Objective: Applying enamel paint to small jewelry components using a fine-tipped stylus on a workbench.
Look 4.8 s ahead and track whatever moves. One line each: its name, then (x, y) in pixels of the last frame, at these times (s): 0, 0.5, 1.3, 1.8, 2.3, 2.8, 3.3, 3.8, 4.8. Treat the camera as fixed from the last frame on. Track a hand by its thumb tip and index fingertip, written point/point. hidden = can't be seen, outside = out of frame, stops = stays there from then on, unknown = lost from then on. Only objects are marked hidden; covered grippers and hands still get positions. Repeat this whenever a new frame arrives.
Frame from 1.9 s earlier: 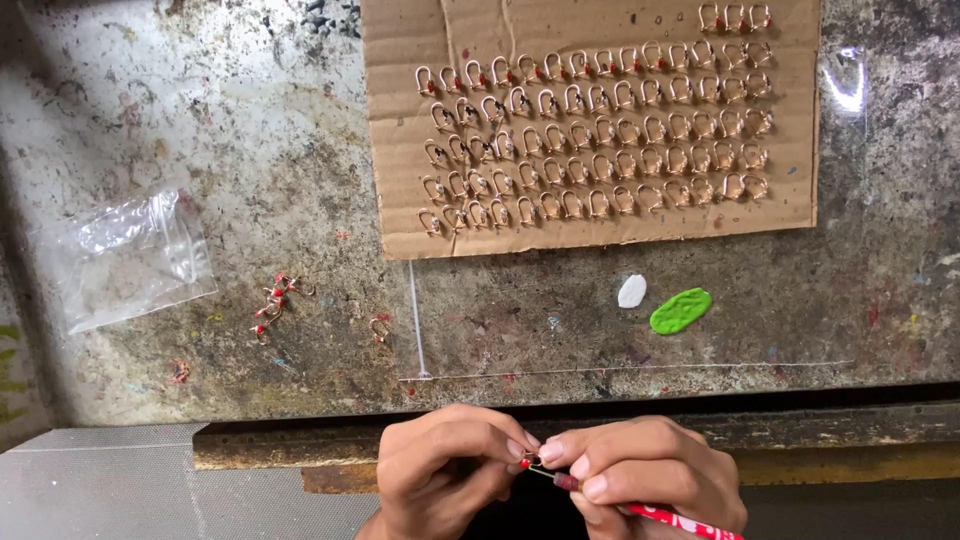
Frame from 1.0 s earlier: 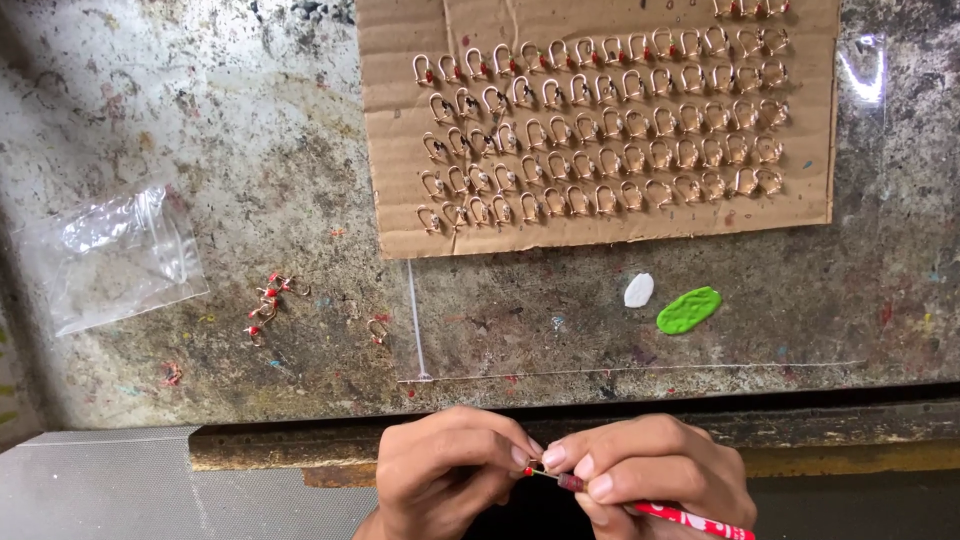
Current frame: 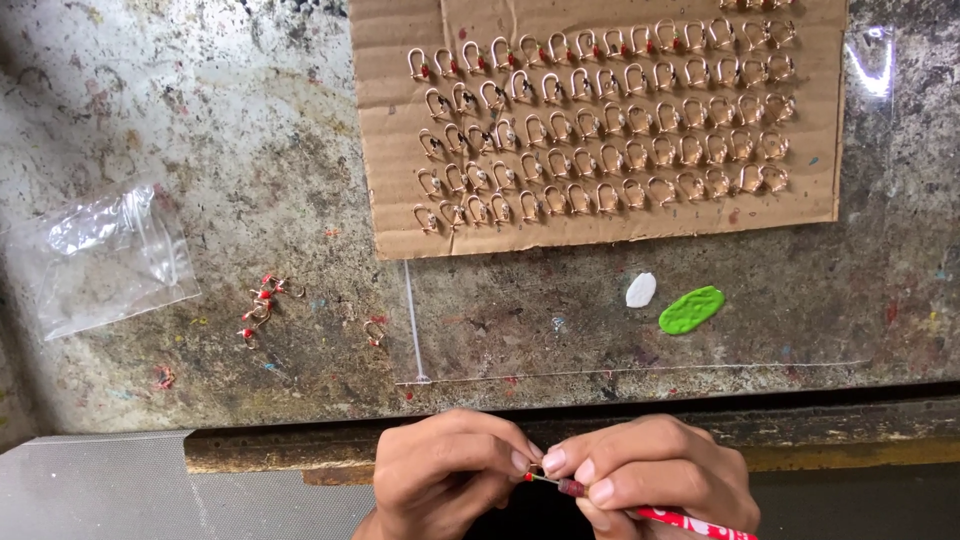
red and white fine-tipped stylus: (648, 513) (647, 513) (654, 523) (829, 434) (832, 394) (851, 421) (658, 513) (647, 507) (643, 506)
small gold clip earring with red and green enamel: (531, 474) (531, 475) (530, 472) (532, 472) (537, 453) (539, 452) (532, 454) stops
left hand: (516, 456)/(522, 464) (518, 456)/(520, 465) (521, 460)/(513, 462) (527, 465)/(518, 464) (541, 444)/(529, 456) (527, 449)/(522, 451) (525, 454)/(521, 452) stops
right hand: (580, 501)/(598, 493) (578, 502)/(600, 495) (583, 515)/(609, 504) (757, 380)/(782, 387) (760, 337)/(768, 351) (772, 367)/(795, 373) (583, 493)/(608, 489) (579, 491)/(596, 485) (572, 488)/(594, 486)

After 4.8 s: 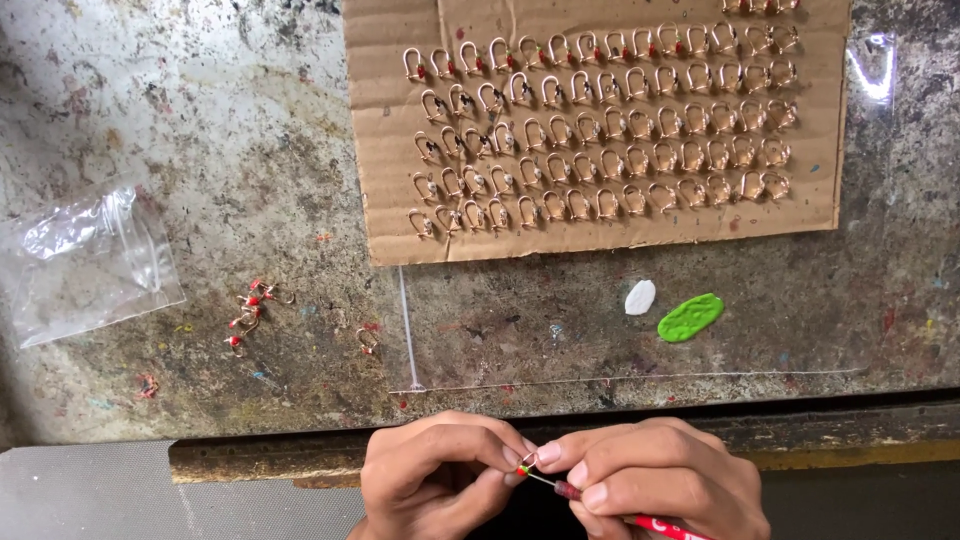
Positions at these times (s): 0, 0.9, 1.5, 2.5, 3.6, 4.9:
red and white fine-tipped stylus: (639, 521) (639, 519) (638, 519) (638, 521) (865, 412) (628, 521)
small gold clip earring with red and green enamel: (525, 467) (524, 467) (524, 467) (525, 468) (532, 493) (526, 463)
left hand: (513, 464)/(512, 461) (516, 468)/(512, 461) (513, 470)/(512, 464) (513, 467)/(512, 463) (538, 489)/(524, 502) (512, 457)/(512, 445)
right hand: (567, 502)/(589, 499) (568, 503)/(590, 497) (570, 509)/(592, 496) (570, 505)/(585, 503) (772, 356)/(807, 357) (570, 485)/(576, 495)

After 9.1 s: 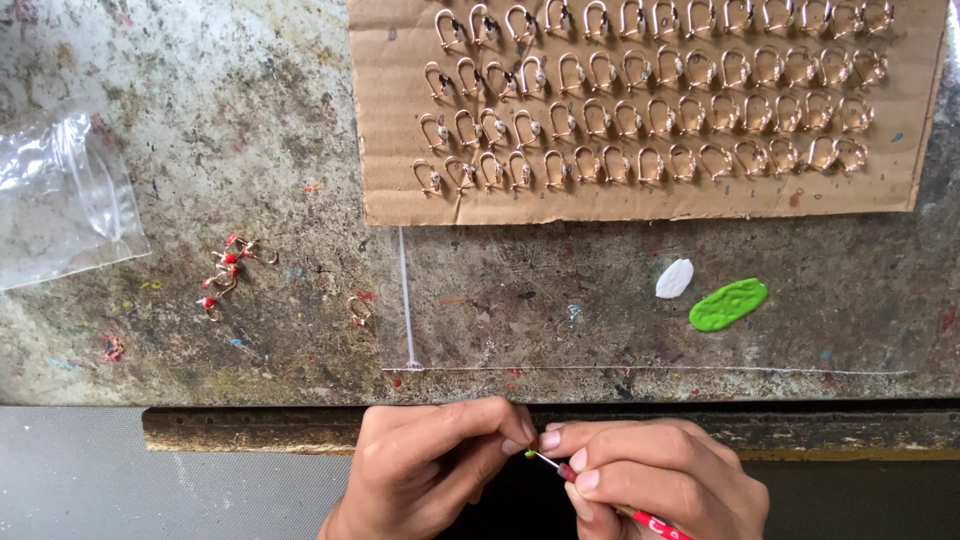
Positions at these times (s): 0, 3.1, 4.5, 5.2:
red and white fine-tipped stylus: (639, 516) outside (849, 396) outside
small gold clip earring with red and green enamel: (530, 451) hidden (521, 461) (509, 458)
right hand: (580, 484)/(580, 485) outside (749, 336)/(796, 345) (565, 513)/(578, 503)

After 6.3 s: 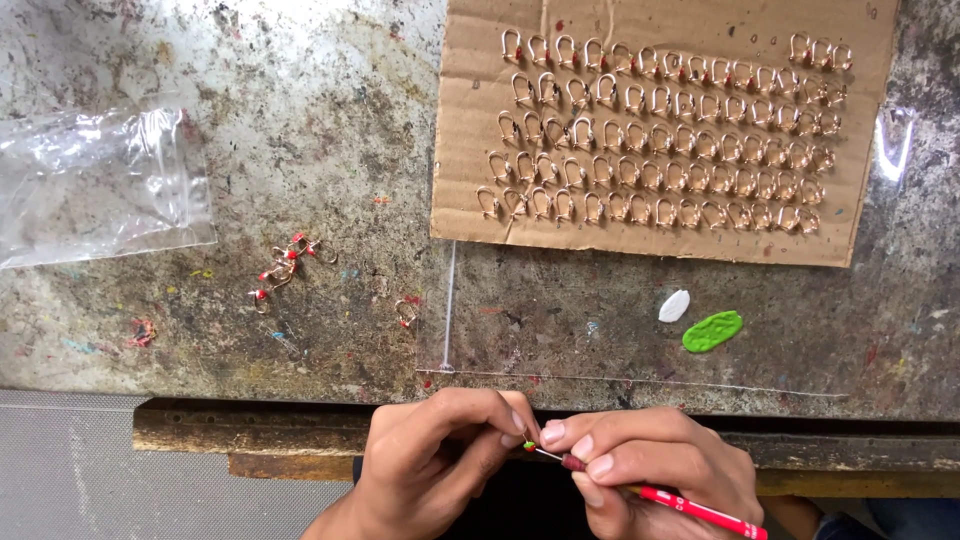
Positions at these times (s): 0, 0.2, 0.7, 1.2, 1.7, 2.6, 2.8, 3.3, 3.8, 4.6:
red and white fine-tipped stylus: (650, 494) (648, 494) (647, 495) (646, 494) (818, 513) (837, 407) (796, 499) (647, 490) (631, 486) (637, 484)
small gold clip earring with red and green enamel: (530, 445) (529, 445) (529, 445) (529, 445) (534, 448) (544, 433) (538, 423) (539, 413) stops
left hand: (513, 435)/(514, 426) (512, 434)/(513, 424) (510, 433)/(514, 424) (509, 434)/(513, 424) (520, 430)/(520, 433) (543, 430)/(531, 435) (537, 429)/(518, 426) (539, 414)/(516, 414) (535, 404)/(517, 411) (539, 412)/(521, 411)
right hand: (585, 476)/(593, 469) (587, 475)/(593, 473) (584, 474)/(591, 471) (585, 476)/(592, 474) (739, 455)/(751, 455) (760, 350)/(778, 357) (707, 459)/(714, 444) (598, 454)/(608, 458) (576, 455)/(594, 456) (586, 459)/(600, 458)

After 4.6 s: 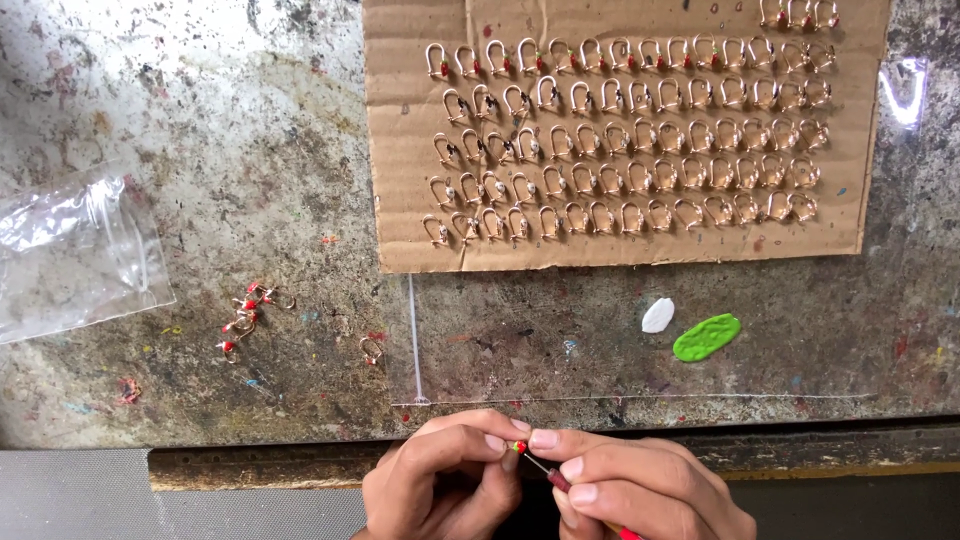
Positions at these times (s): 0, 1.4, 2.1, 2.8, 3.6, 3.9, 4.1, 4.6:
red and white fine-tipped stylus: (615, 526) (621, 518) (624, 515) (614, 515) (644, 533) outside outside outside
small gold clip earring with red and green enamel: (518, 445) (519, 454) (522, 451) (520, 449) (514, 478) (517, 519) (516, 532) hidden
left hand: (516, 444)/(493, 447) (506, 438)/(496, 448) (511, 442)/(499, 446) (512, 446)/(499, 442) (495, 466)/(495, 463) (492, 506)/(502, 506) (490, 521)/(504, 513) outside
right hand: (561, 499)/(574, 499) (571, 493)/(581, 493) (572, 496)/(586, 491) (564, 492)/(575, 491) (599, 508)/(623, 510) (611, 517)/(635, 518) (614, 518)/(639, 517) outside

